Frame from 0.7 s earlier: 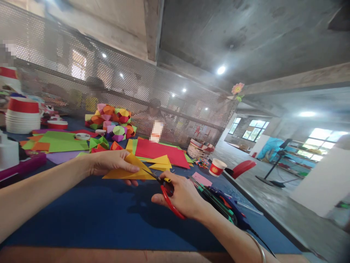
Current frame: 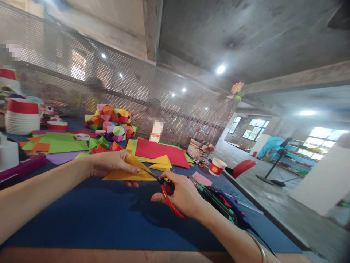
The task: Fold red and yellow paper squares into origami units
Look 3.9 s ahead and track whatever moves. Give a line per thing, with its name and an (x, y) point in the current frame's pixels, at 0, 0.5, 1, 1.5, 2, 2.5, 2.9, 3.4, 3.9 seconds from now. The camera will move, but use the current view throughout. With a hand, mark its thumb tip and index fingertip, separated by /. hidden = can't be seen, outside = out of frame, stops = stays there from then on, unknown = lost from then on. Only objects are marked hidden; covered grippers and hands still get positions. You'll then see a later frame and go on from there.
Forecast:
yellow paper square: (132, 171) (133, 171) (133, 172) (132, 169) (134, 170) (139, 178) (146, 176) (144, 186) (146, 179)
red-handled scissors: (166, 191) (167, 191) (167, 191) (175, 185) (194, 193) (197, 188) stops
left hand: (142, 175)/(145, 178) (143, 176)/(145, 178) (143, 175)/(145, 177) (143, 172)/(144, 175) (146, 172)/(145, 176) (152, 164)/(152, 178) (155, 164)/(153, 177) (148, 169)/(148, 166) (146, 165)/(141, 165)
right hand: (149, 197)/(158, 183) (149, 196)/(159, 187) (150, 192)/(159, 187) (171, 182)/(175, 180) (184, 176)/(184, 170) (152, 177)/(149, 170) (158, 179)/(152, 167) (162, 181)/(157, 188) (157, 189)/(156, 196)

